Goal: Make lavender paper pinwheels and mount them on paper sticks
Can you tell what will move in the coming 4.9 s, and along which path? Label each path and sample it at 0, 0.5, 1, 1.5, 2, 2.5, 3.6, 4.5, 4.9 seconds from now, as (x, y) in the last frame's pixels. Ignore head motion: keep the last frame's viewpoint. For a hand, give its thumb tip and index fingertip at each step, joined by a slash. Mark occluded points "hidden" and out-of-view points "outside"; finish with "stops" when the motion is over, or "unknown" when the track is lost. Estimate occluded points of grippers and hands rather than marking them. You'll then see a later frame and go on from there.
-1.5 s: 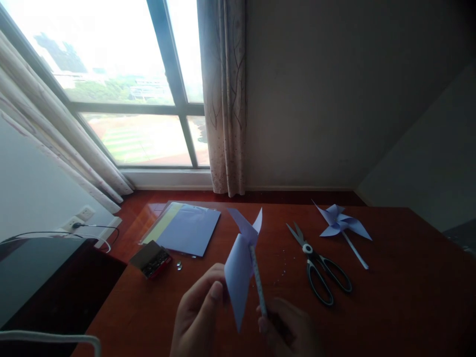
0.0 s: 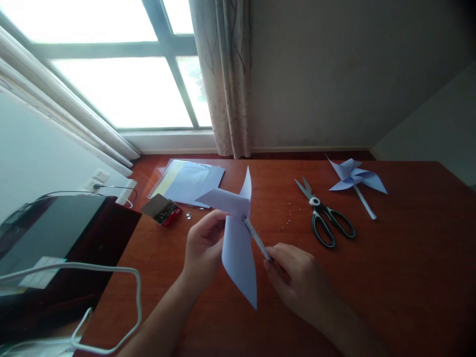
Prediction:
lavender paper pinwheel on a paper stick: (240, 228) (239, 225) (235, 211) (234, 215) (240, 217) (242, 219) (247, 218) (248, 221) (252, 224)
left hand: (246, 232)/(238, 221) (234, 222)/(240, 221) (239, 221)/(234, 217) (236, 221)/(232, 229) (243, 222)/(240, 227) (245, 227)/(243, 234) (246, 226)/(242, 233) (245, 231)/(234, 259) (245, 234)/(246, 246)
right hand: (269, 261)/(268, 269) (272, 258)/(269, 262) (275, 254)/(270, 253) (275, 255)/(269, 248) (267, 264)/(261, 263) (267, 284)/(261, 280) (264, 270)/(261, 268) (267, 283)/(257, 287) (271, 294)/(262, 291)

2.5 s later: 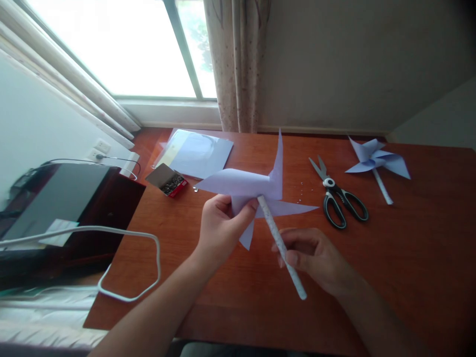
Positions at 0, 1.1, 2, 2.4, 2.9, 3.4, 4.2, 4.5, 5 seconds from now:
lavender paper pinwheel on a paper stick: (254, 192) (259, 192) (260, 195) (265, 198) (268, 200) (269, 200) (257, 189) (263, 191) (265, 194)
left hand: (258, 201)/(254, 208) (258, 200)/(252, 207) (257, 205)/(244, 231) (257, 209)/(257, 219) (257, 208)/(261, 211) (258, 209)/(263, 211) (254, 202)/(241, 225) (257, 206)/(243, 231) (260, 209)/(247, 235)
right hand: (279, 257)/(270, 253) (275, 244)/(270, 242) (279, 256)/(266, 259) (282, 267)/(271, 263) (287, 268)/(274, 266) (285, 267)/(274, 265) (281, 239)/(274, 229) (277, 238)/(273, 236) (272, 242)/(267, 240)

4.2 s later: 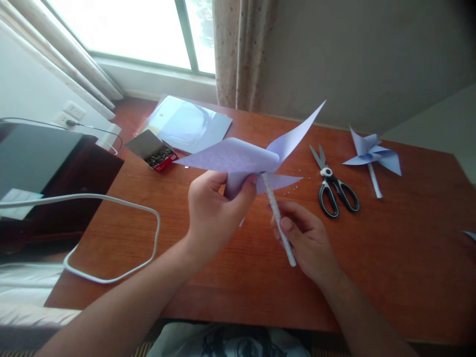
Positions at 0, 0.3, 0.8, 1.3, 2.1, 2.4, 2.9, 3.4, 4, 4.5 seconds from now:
lavender paper pinwheel on a paper stick: (257, 167) (263, 169) (266, 172) stops
left hand: (252, 180)/(237, 203) (256, 184)/(239, 209) (259, 187)/(243, 214) (259, 187)/(242, 213) (259, 187)/(240, 214) (259, 187)/(239, 215) (259, 188)/(237, 216) (259, 188)/(237, 216) (257, 187)/(238, 213) (263, 188)/(249, 209)
right hand: (278, 220)/(270, 212) (273, 220)/(268, 218) (267, 224)/(262, 222) (267, 226)/(264, 224) (266, 226)/(262, 222) (266, 227)/(263, 222) (266, 226)/(263, 221) (266, 227)/(262, 222) (266, 222)/(266, 222) (274, 216)/(270, 214)

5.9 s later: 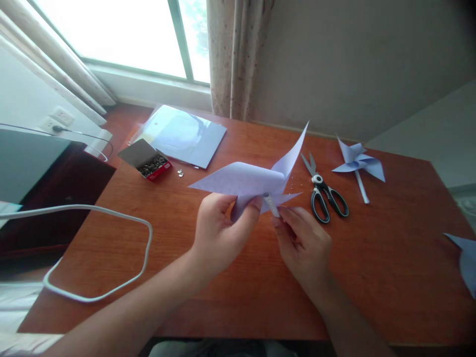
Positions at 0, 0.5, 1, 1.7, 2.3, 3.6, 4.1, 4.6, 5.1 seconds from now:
lavender paper pinwheel on a paper stick: (259, 186) (269, 196) (286, 210) (297, 219) (277, 202) (274, 198) (276, 198) (270, 195) (281, 179)
left hand: (259, 201)/(251, 223) (262, 210)/(251, 235) (270, 219)/(276, 224) (274, 230)/(285, 227) (267, 216)/(271, 221) (268, 210)/(271, 212) (266, 208)/(269, 214) (264, 208)/(264, 215) (264, 195)/(271, 190)
right hand: (278, 220)/(272, 213) (277, 218)/(272, 212) (281, 220)/(278, 220) (287, 224)/(276, 224) (279, 221)/(267, 212) (289, 209)/(279, 205) (289, 209)/(281, 204) (289, 210)/(282, 203) (285, 213)/(282, 209)

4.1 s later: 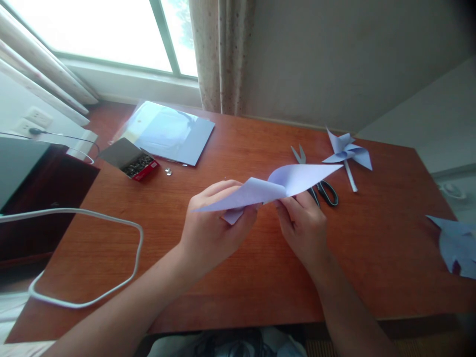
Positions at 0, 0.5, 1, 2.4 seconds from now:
lavender paper pinwheel on a paper stick: (264, 192) (259, 189) (268, 173) (306, 165)
left hand: (254, 203)/(256, 208) (251, 203)/(252, 210) (247, 190)/(258, 184) (294, 238)/(291, 251)
right hand: (279, 202)/(271, 197) (279, 203)/(271, 197) (273, 206)/(271, 202) (299, 192)/(289, 188)

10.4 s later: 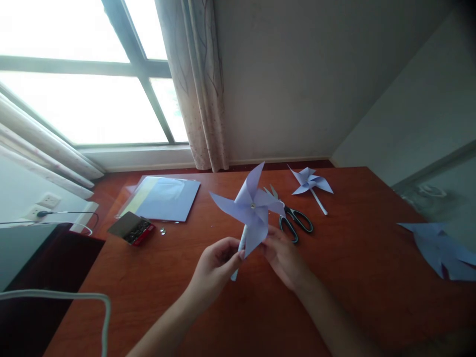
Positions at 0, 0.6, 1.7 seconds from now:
lavender paper pinwheel on a paper stick: (251, 209) (264, 224) (263, 228)
left hand: (249, 252)/(247, 255) (252, 265)/(253, 266) (254, 268)/(255, 270)
right hand: (259, 235)/(253, 231) (273, 222)/(271, 219) (269, 222)/(269, 221)

